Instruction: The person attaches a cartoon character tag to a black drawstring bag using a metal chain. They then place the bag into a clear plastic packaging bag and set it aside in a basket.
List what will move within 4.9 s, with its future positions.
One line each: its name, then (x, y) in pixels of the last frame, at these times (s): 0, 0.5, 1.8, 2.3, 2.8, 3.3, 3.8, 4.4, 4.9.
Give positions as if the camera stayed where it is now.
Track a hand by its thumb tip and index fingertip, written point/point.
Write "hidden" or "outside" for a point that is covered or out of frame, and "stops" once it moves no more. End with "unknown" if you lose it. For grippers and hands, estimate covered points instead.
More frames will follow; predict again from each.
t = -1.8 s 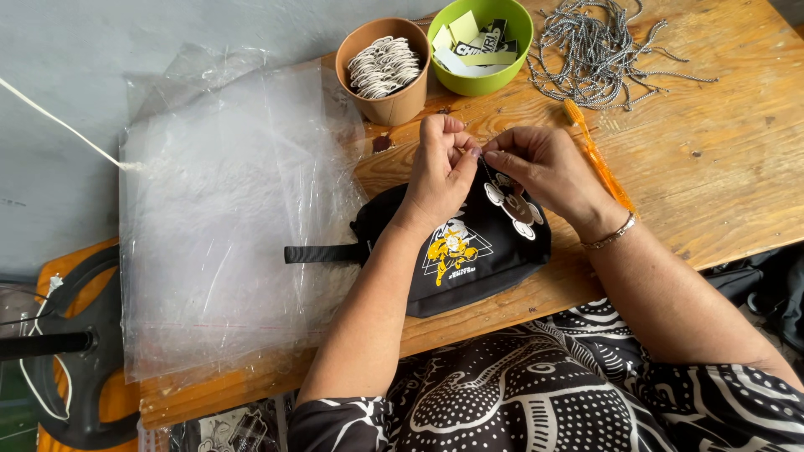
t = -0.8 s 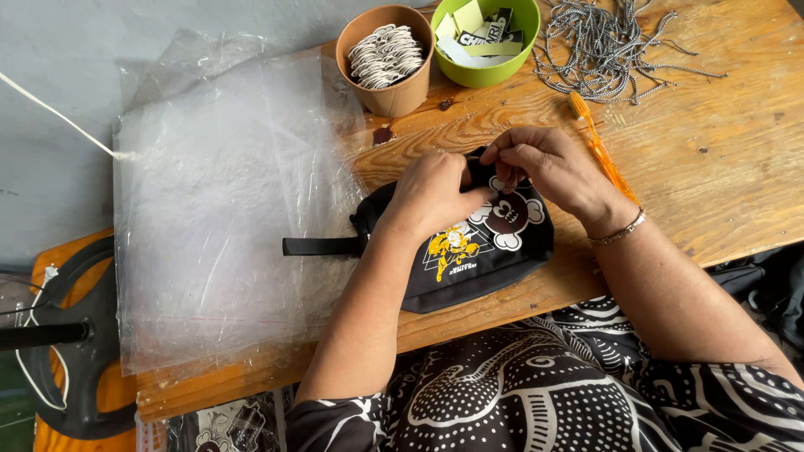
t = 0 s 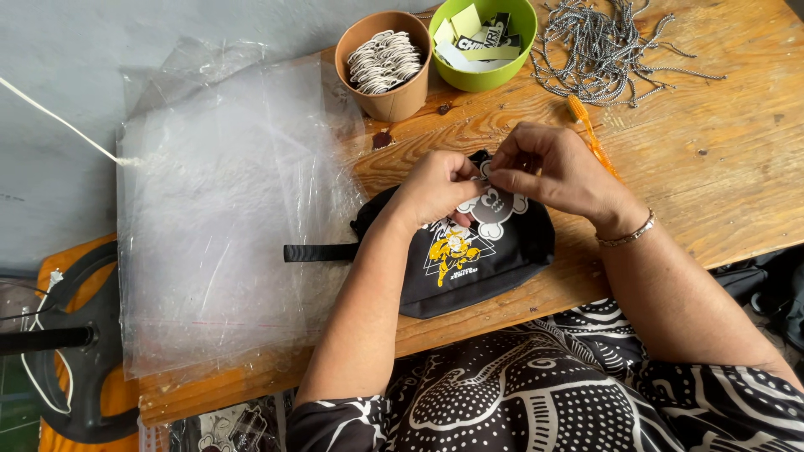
cartoon skull-and-crossbones tag with chain: (491, 203) (488, 202) (498, 207) (497, 210) (507, 212) (502, 228) (498, 224) stops
left hand: (489, 186)/(483, 183) (473, 173)/(478, 167) (483, 161)/(481, 159) (476, 147)/(472, 145) (488, 139)/(480, 146) (484, 141)/(477, 145) (481, 149)/(491, 145) (497, 150)/(491, 157) (494, 152)/(493, 152)
right hand: (492, 184)/(495, 170) (496, 192)/(506, 182) (511, 165)/(499, 163) (510, 150)/(499, 123) (487, 161)/(490, 162) (489, 189)/(493, 198) (484, 190)/(488, 189) stops

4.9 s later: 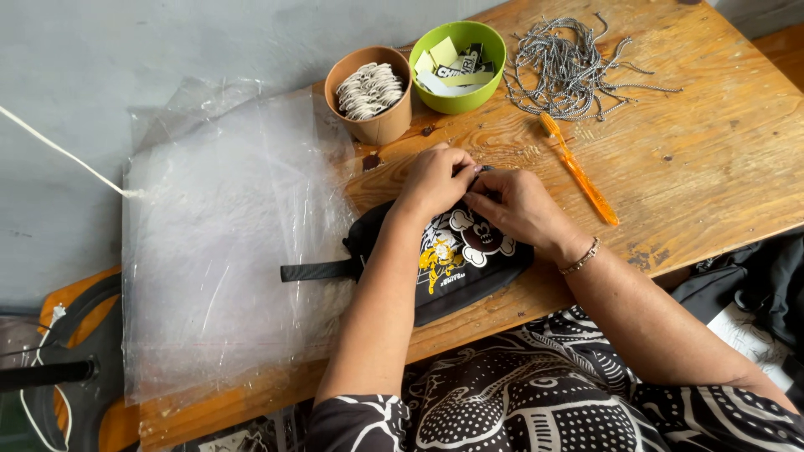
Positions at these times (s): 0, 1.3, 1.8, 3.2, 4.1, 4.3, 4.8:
cartoon skull-and-crossbones tag with chain: (481, 234) (477, 216) stops
right hand: (466, 200)/(472, 205) (475, 164)/(480, 165) (476, 169)/(484, 169) (475, 169)/(481, 169) (473, 168)/(481, 164) stops

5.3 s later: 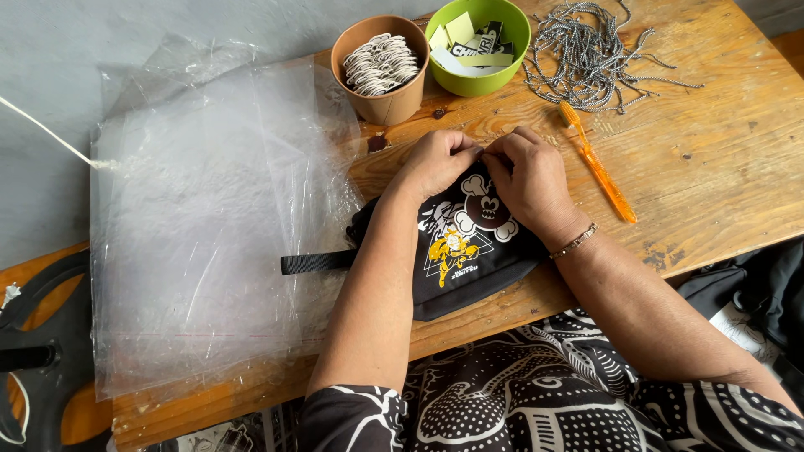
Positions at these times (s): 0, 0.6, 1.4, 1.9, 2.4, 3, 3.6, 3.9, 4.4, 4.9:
left hand: (484, 153)/(484, 156) (472, 140)/(473, 147) (473, 132)/(472, 140) (472, 142)/(478, 155) (488, 147)/(482, 163) (488, 157)/(501, 148) (489, 147)/(499, 152) (487, 149)/(489, 154) (479, 145)/(478, 150) (479, 144)/(484, 155)
right hand: (485, 158)/(492, 155) (482, 162)/(492, 150) (506, 171)/(485, 153) (491, 155)/(489, 148) (492, 153)/(488, 157) (489, 156)/(493, 161) (499, 159)/(495, 154) (491, 156)/(498, 152) (480, 181)/(493, 184) (484, 161)/(496, 158)

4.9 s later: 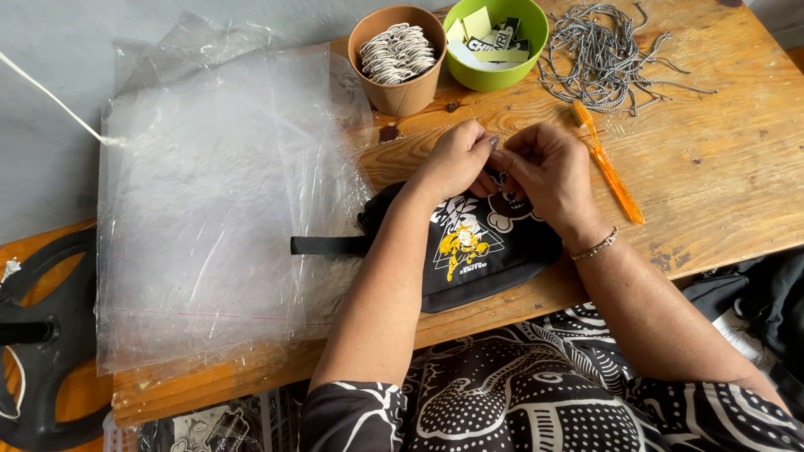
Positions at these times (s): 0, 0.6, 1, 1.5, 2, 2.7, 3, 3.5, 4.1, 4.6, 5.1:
left hand: (493, 139)/(496, 150) (508, 153)/(504, 153) (498, 159)/(505, 156) (507, 161)/(500, 164) (491, 163)/(502, 136) (507, 157)/(515, 158) (504, 145)/(513, 158) (510, 147)/(510, 158) (511, 150)/(509, 154) (501, 154)/(505, 155) (495, 146)/(495, 153)
right hand: (497, 156)/(509, 153) (504, 158)/(506, 161) (504, 160)/(507, 158) (507, 156)/(510, 156) (508, 166)/(511, 159) (519, 155)/(522, 156) (512, 154)/(514, 154) (509, 151)/(505, 153) (511, 150)/(514, 150) (506, 160)/(512, 157) (504, 190)/(512, 183)

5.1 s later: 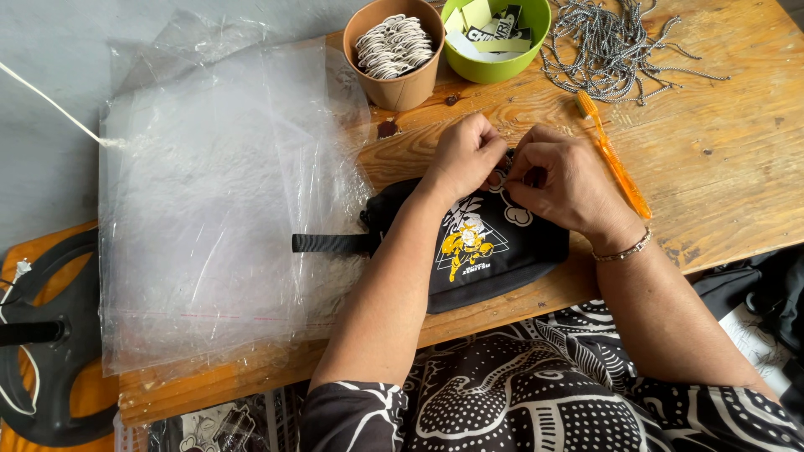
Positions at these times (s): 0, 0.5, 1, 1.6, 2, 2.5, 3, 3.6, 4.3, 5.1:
black printed pouch with strap: (466, 236) (466, 236) (464, 233) (467, 235) (465, 222) (469, 203) stops
cartoon skull-and-crossbones tag with chain: (519, 193) (520, 193) (524, 194) (513, 158) stops
black sticker with white lettering: hidden hidden hidden hidden hidden hidden hidden hidden (494, 38) (485, 103)
left hand: (497, 140)/(497, 146) (498, 136)/(498, 140) (505, 172)/(498, 162) (484, 143)/(485, 132) (488, 183)/(473, 174) (503, 187)/(473, 151) (503, 195)/(478, 152) (505, 187)/(478, 151) (501, 185)/(477, 156) (459, 146)/(462, 177)
right hand: (506, 186)/(515, 179) (500, 184)/(513, 177) (524, 166)/(534, 152) (528, 187)/(549, 160) (483, 284)/(489, 256) (493, 253)/(496, 227) (505, 211)/(501, 186) (508, 33)/(504, 34) (473, 17)/(486, 14) (478, 169)/(478, 167)

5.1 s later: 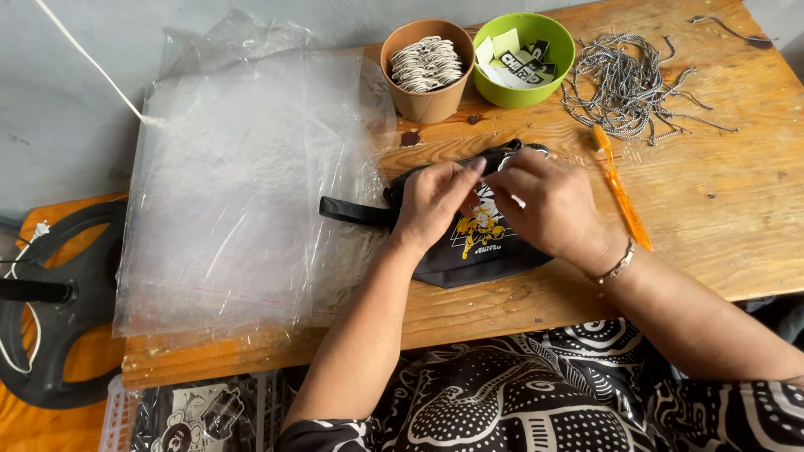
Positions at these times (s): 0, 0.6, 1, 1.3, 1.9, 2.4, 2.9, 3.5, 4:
black sticker with white lettering: (506, 125) (492, 182) (490, 201) (484, 182) (488, 200) (473, 249) (474, 257) (476, 256) (480, 250)
left hand: (478, 162)/(477, 192) (472, 167)/(475, 186) (485, 181)/(484, 186) (483, 186)/(479, 181) (483, 178)/(462, 159) (451, 237)/(453, 241) (452, 264)/(452, 258) (464, 263)/(452, 247) (459, 205)/(444, 206)
right hand: (493, 186)/(493, 184) (516, 183)/(513, 180) (511, 191)/(507, 186) (519, 174)/(516, 158) (498, 209)/(491, 208) (484, 241)/(478, 236) (486, 254)/(485, 243) (489, 256)/(494, 250) (501, 209)/(508, 203)

